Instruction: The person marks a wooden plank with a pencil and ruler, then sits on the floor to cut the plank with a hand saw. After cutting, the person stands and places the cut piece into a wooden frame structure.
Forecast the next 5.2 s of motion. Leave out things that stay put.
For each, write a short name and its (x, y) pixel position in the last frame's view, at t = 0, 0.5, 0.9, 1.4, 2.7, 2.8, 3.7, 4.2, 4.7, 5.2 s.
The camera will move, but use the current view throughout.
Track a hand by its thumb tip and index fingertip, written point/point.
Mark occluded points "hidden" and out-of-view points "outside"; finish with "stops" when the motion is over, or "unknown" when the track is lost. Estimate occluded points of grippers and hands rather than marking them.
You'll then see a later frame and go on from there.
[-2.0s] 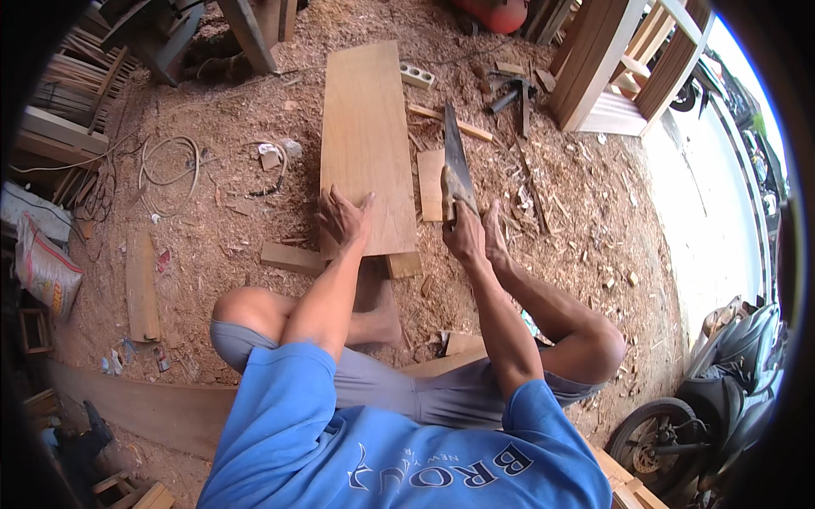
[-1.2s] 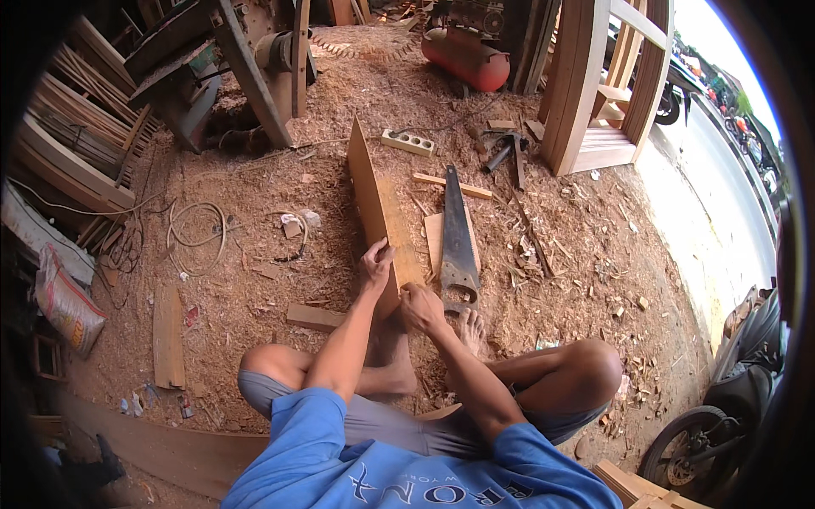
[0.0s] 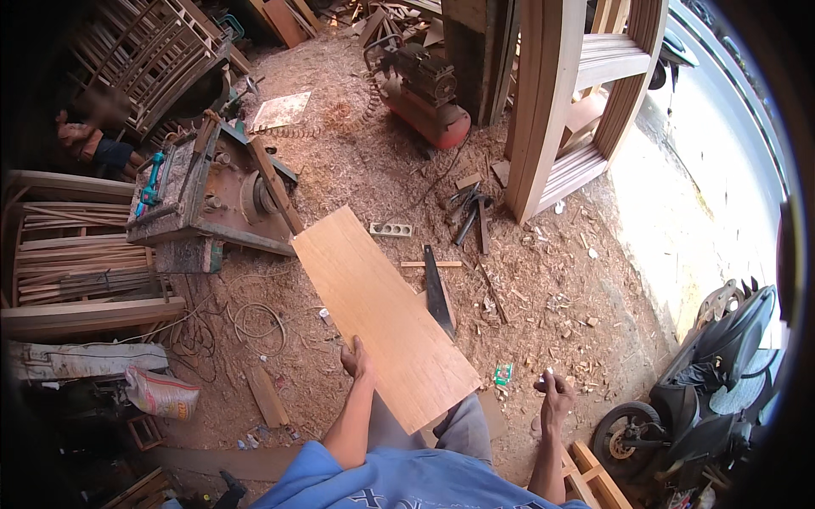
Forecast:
light rectangular plywood panel: (382, 318) (412, 270) (391, 154) (327, 32) outside outside outside (202, 7) (177, 43) (166, 52)
left hand: (355, 336)/(353, 335) (389, 299)/(393, 303) (386, 241)/(388, 244) (313, 150)/(317, 157) outside outside outside (208, 13)/(211, 15) (195, 18)/(196, 23) (236, 20)/(240, 24)
right hand: (548, 374)/(539, 380) (511, 345)/(500, 335) (448, 165)/(453, 171) (375, 9)/(382, 17) outside outside outside outside/(216, 1) (167, 45)/(166, 48) (156, 56)/(154, 60)

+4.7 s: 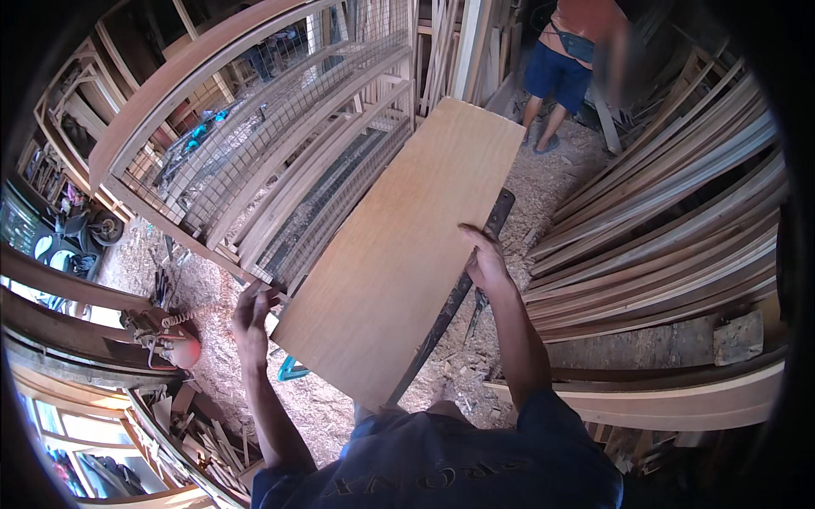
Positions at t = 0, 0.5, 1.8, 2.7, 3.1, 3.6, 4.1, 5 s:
light rectangular plywood panel: (400, 248) (368, 199) (341, 172) (332, 154) (316, 155) (298, 143) (300, 146) (283, 160)
left hand: (261, 299)/(261, 288) (347, 411)/(343, 408) (334, 353)/(330, 350) (231, 288)/(222, 283) (239, 287)/(226, 287) (248, 280)/(232, 281) (246, 276)/(238, 279) (247, 277)/(244, 288)
right hand: (465, 229)/(461, 222) (420, 172)/(417, 166) (373, 150)/(374, 141) (341, 153)/(343, 150) (333, 151)/(337, 149) (328, 148)/(333, 140) (330, 147)/(336, 138) (337, 142)/(337, 135)

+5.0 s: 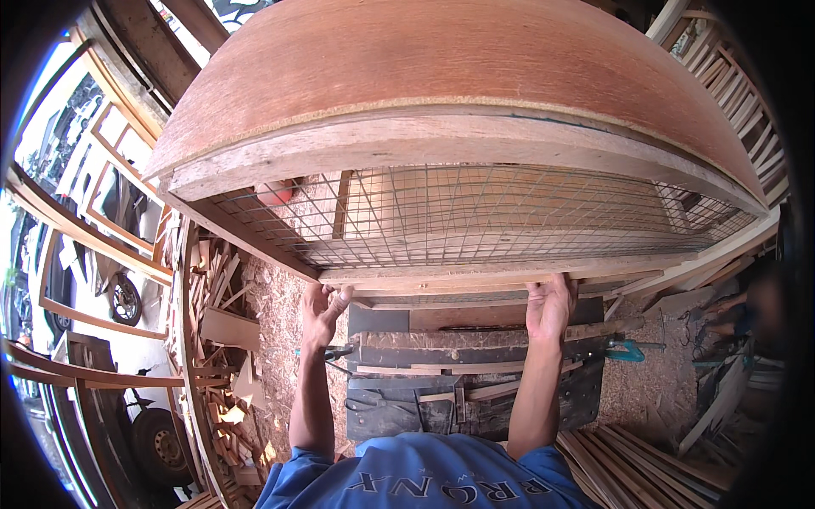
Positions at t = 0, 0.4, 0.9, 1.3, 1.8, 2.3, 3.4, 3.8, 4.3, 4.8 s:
light rectangular plywood panel: (497, 227) (498, 225) (532, 244) (523, 242) (509, 226) (515, 223) (521, 232) stops
left hand: (350, 290)/(340, 284) (344, 284)/(336, 278) (337, 275)/(326, 254) (344, 270)/(328, 253) (345, 270)/(337, 261) (349, 279)/(342, 273) (258, 447)/(253, 437) (251, 431)/(249, 424) (234, 271)/(242, 270) (375, 155)/(393, 156)
right hand: (556, 265)/(563, 251) (548, 262)/(553, 248) (581, 281)/(572, 286) (635, 266)/(644, 252) (631, 268)/(640, 255) (634, 272)/(644, 257) (276, 430)/(267, 423) (243, 391)/(235, 382) (229, 294)/(220, 282) (417, 330)/(435, 327)

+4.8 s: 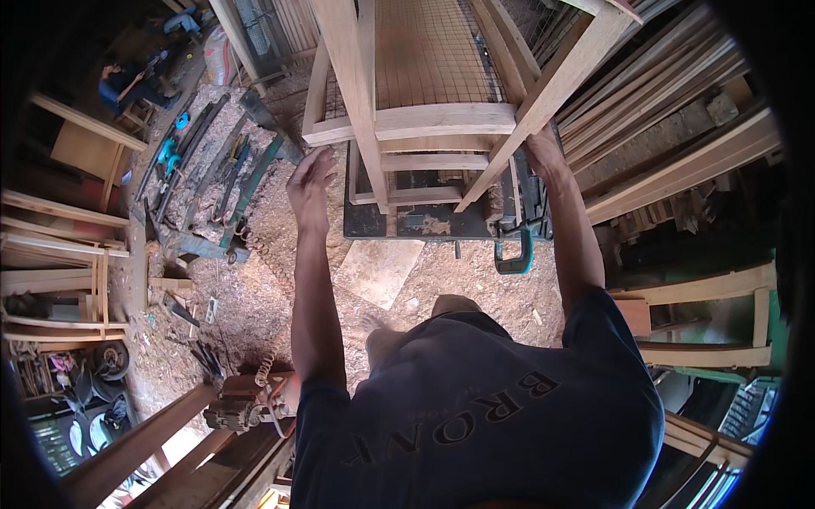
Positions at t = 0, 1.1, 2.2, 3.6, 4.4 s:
light rectangular plywood panel: (427, 51) (434, 77) (424, 54) (423, 44) (442, 77)
left hand: (325, 164)/(323, 153) (383, 141)/(384, 133) (408, 162)/(418, 153) outside outside/(400, 1)
right hand: (513, 121)/(507, 111) (529, 153)/(527, 144) (438, 207)/(448, 198) (419, 224)/(434, 210) (381, 196)/(411, 202)

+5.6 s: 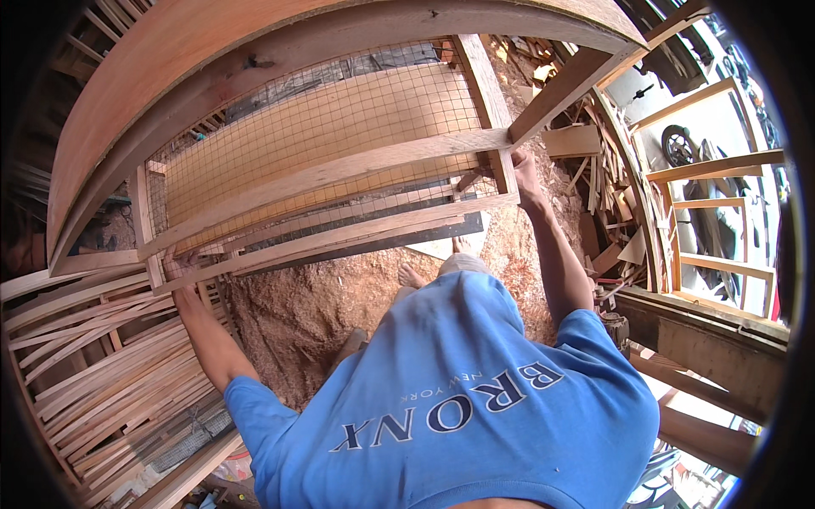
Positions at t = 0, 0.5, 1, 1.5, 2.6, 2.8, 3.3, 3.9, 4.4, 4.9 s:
light rectangular plywood panel: (318, 150) (312, 156) (306, 156) (317, 149) (340, 124) (334, 128) (326, 146) (313, 155) stops
left hand: (169, 243)/(175, 237) (173, 245)/(178, 235) (178, 244)/(182, 235) (177, 247)/(175, 247) (338, 195)/(346, 191) (342, 198)/(350, 193) (372, 184)/(367, 179) (404, 168)/(398, 159) (421, 160)/(409, 152) (437, 159)/(426, 151)
right hand: (485, 163)/(483, 151) (495, 162)/(498, 155) (506, 162)/(506, 162) (474, 177)/(483, 155) (455, 181)/(466, 159) (457, 183)/(465, 157) (464, 181)/(470, 157) (470, 172)/(472, 144) (475, 173)/(478, 147) (473, 170)/(478, 147)

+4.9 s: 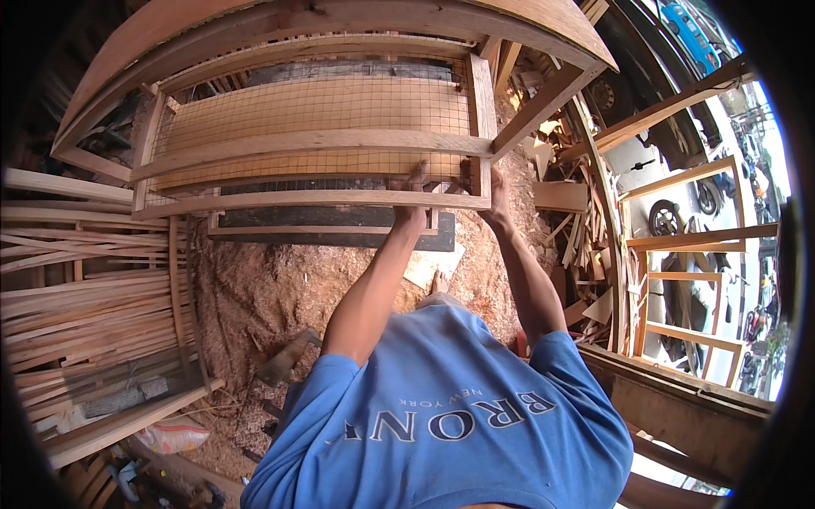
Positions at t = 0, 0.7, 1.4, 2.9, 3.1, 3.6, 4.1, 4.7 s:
light rectangular plywood panel: (312, 130) (324, 127) (305, 126) hidden hidden hidden (348, 126) (345, 116)
left hand: (426, 164)/(418, 156) (413, 168)/(397, 166) (358, 198)/(358, 187) unknown
right hand: (456, 183)/(465, 164) (463, 215)/(470, 187) (550, 292)/(548, 293) (488, 105)/(487, 106) (474, 92)/(472, 94) (421, 74)/(408, 78) (417, 94)/(403, 98) (420, 93)/(406, 98)

